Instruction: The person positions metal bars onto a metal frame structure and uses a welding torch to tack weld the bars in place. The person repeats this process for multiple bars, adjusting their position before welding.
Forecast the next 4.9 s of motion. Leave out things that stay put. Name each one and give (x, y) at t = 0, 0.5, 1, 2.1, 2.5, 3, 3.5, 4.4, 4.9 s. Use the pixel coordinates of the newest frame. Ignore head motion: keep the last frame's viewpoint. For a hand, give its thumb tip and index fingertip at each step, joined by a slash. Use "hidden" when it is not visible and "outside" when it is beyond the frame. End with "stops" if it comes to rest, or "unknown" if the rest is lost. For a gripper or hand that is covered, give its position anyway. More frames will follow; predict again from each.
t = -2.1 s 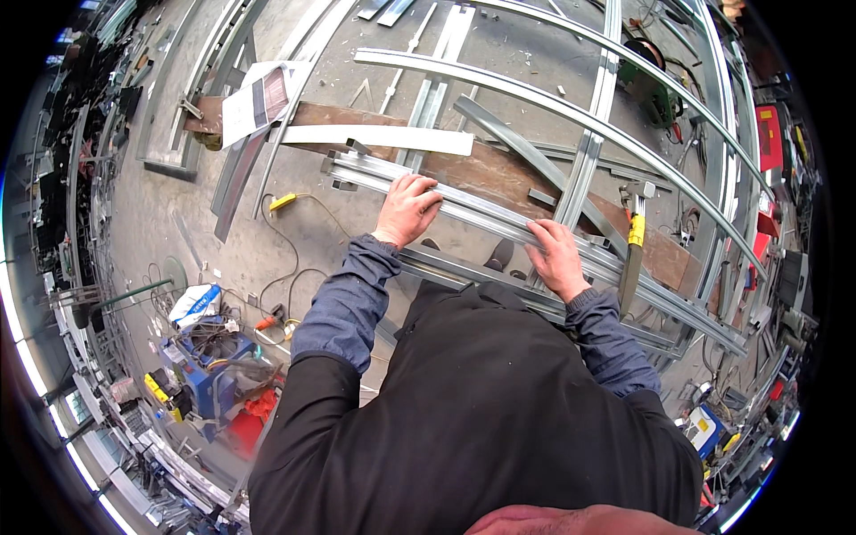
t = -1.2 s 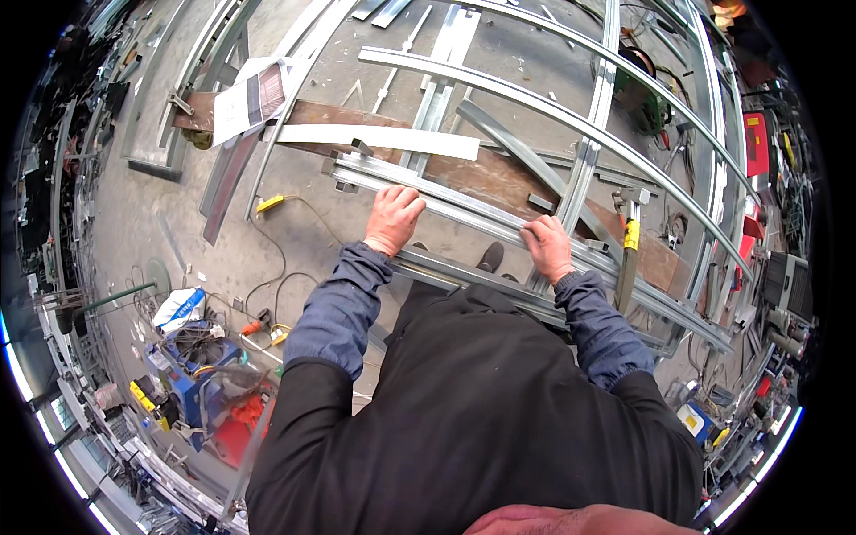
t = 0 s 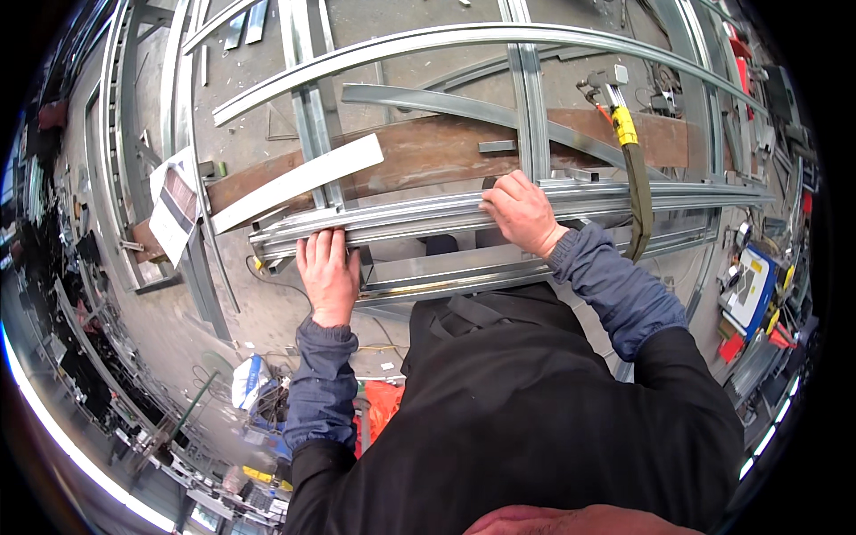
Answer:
left hand: (355, 253)/(343, 227) (346, 260)/(344, 234) (344, 260)/(340, 239) (352, 244)/(347, 238) (361, 245)/(348, 236) (377, 253)/(363, 241) (378, 247)/(365, 238) (411, 235)/(402, 205) (412, 237)/(403, 206)
right hand: (486, 208)/(489, 200) (487, 212)/(490, 201) (486, 217)/(488, 205) (490, 213)/(490, 201) (489, 214)/(489, 203) (490, 214)/(492, 206) (489, 208)/(493, 203) (505, 209)/(498, 179) (496, 204)/(488, 192)

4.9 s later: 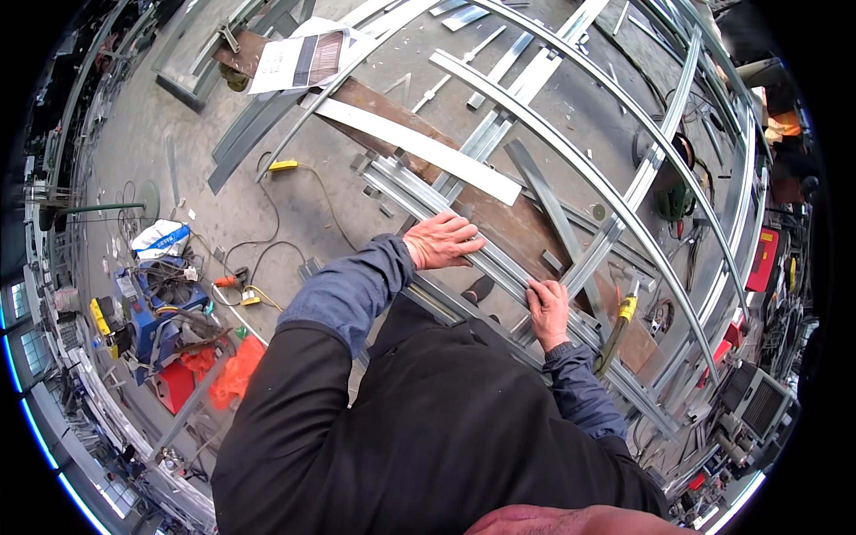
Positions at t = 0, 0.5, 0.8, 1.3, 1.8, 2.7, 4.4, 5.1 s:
welding torch with yellow-taped grip: (631, 297) (631, 297) (631, 297) (631, 297) (631, 297) (623, 296) (410, 270) (398, 251)
long galvanized metal bar: (508, 280) (510, 279) (510, 283) (517, 285) (524, 292) (531, 301) stops
left hand: (464, 265)/(484, 241) (469, 264)/(481, 239) (466, 263)/(480, 239) (461, 261)/(478, 243) (455, 256)/(470, 250) (454, 257)/(481, 260) (474, 278)/(499, 262) (472, 277)/(497, 263)
right hand: (529, 294)/(531, 283) (529, 292)/(530, 283) (515, 300)/(527, 277) (509, 298)/(522, 275) (500, 295)/(515, 273) (629, 302)/(618, 297) (427, 298)/(429, 263) (409, 278)/(413, 254)

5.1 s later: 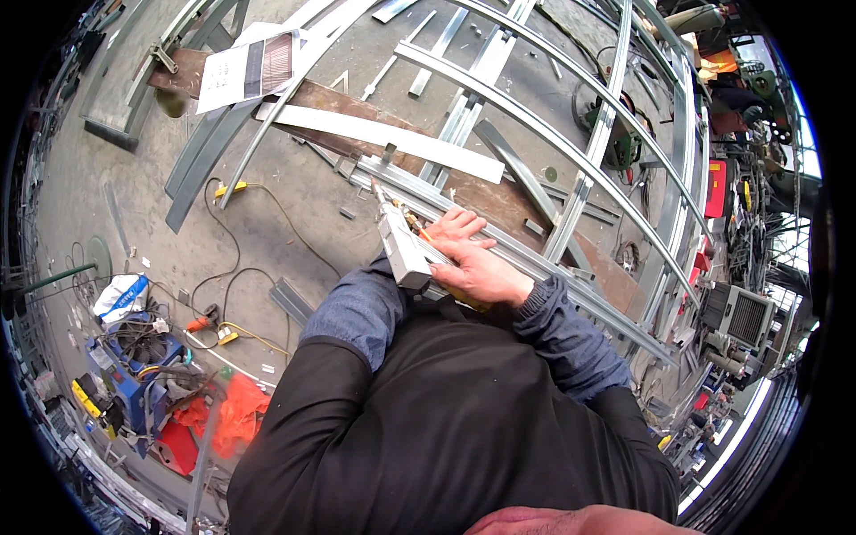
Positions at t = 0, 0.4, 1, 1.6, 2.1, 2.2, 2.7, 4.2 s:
welding torch with yellow-taped grip: (405, 249) (401, 248) (399, 246) (402, 247) (404, 248) (406, 248) (418, 253) (457, 165)
long galvanized metal bar: (532, 269) (534, 268) (536, 269) (536, 269) (535, 270) (536, 271) (536, 272) (509, 263)
right hand: (431, 273)/(422, 249) (429, 274)/(420, 245) (422, 271)/(421, 248) (425, 272)/(420, 248) (429, 273)/(421, 249) (429, 274)/(421, 248) (444, 277)/(434, 245) (472, 173)/(457, 204)

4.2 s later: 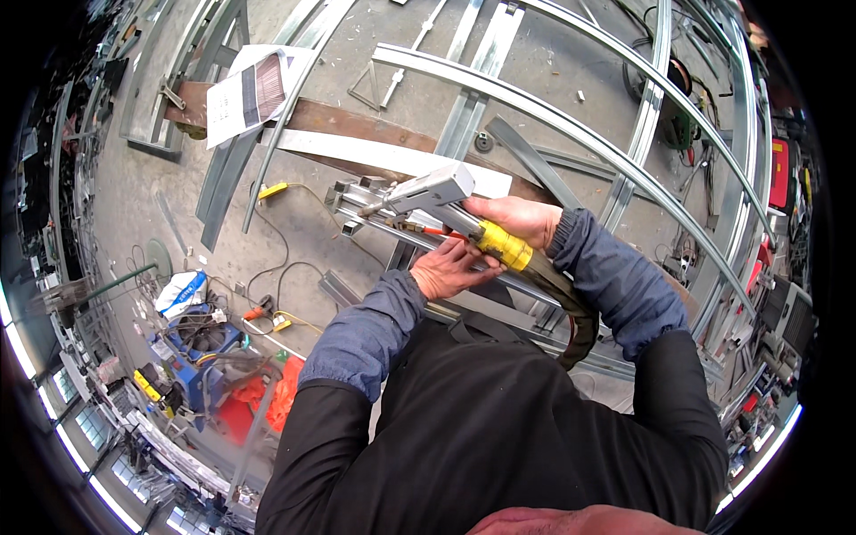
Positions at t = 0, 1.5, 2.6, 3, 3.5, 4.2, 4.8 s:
welding torch with yellow-taped grip: (439, 195) (447, 203) (643, 392) (619, 391) (612, 386) stops
long galvanized metal bar: (524, 285) (524, 289) (590, 305) stops
left hand: (472, 277)/(501, 272) (469, 274)/(494, 270) (529, 295)/(552, 278) (561, 303)/(583, 290) (561, 302)/(583, 301) stops
right hand: (463, 199)/(450, 233) (473, 207)/(458, 240) (641, 415)/(630, 396) (624, 408)/(623, 385) (620, 403)/(618, 379) stops

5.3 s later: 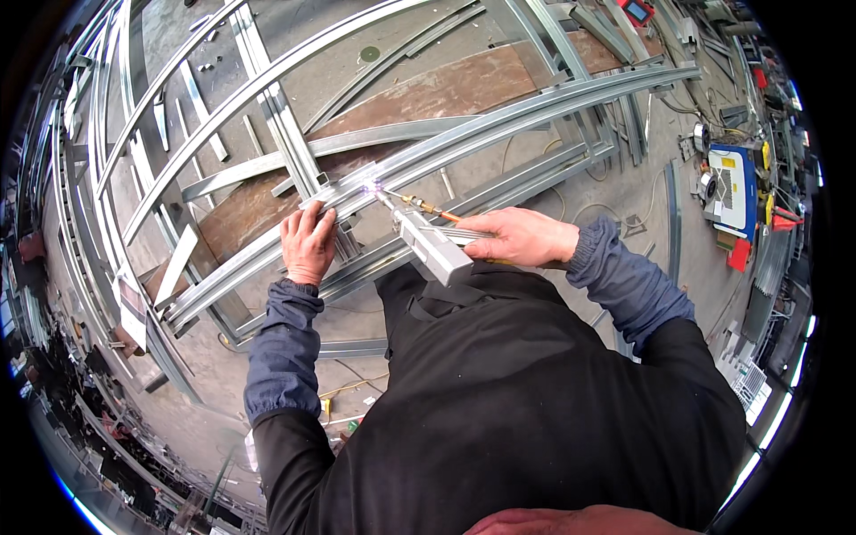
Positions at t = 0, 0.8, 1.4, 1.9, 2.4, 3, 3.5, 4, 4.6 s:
welding torch with yellow-taped grip: (436, 249) (436, 249) (433, 249) (437, 248) (441, 245) (441, 238) (489, 171) (427, 119) (422, 120)
right hand: (471, 252)/(454, 229) (468, 253)/(453, 232) (469, 253)/(454, 233) (471, 251)/(457, 228) (477, 251)/(459, 231) (473, 241)/(465, 218) (525, 156)/(494, 166) (447, 98)/(470, 131) (444, 104)/(453, 136)

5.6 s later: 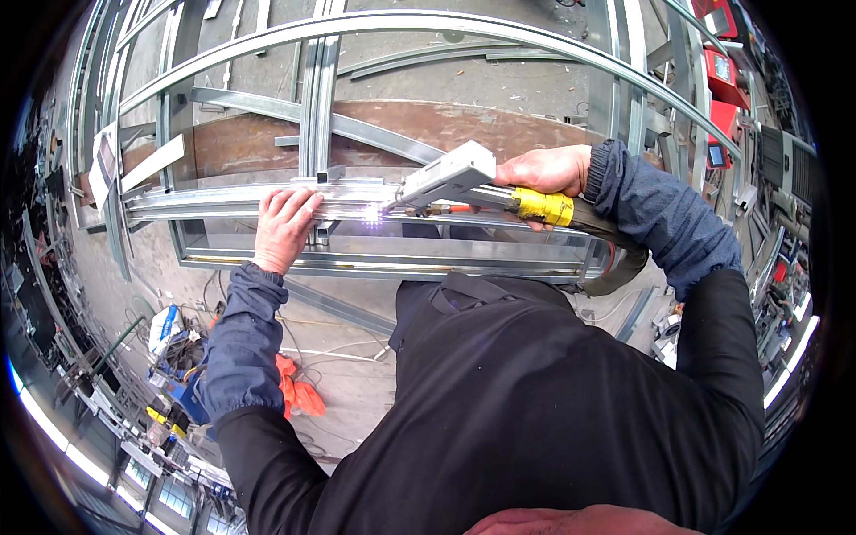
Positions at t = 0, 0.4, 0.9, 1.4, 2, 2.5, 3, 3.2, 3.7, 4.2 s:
welding torch with yellow-taped grip: (455, 178) (501, 185) (686, 287) (666, 312) (632, 307) (626, 302) stops
long galvanized metal bar: (353, 210) (357, 207) (458, 208) (558, 208) stops
left hand: (312, 222)/(321, 193) (310, 219)/(319, 191) (391, 232)/(399, 201) (560, 226)/(568, 201) stops
right hand: (483, 173)/(476, 209) (537, 195)/(531, 231) (697, 318)/(660, 285) (679, 328)/(662, 309) (649, 320)/(637, 297) (643, 319)/(631, 295) stops

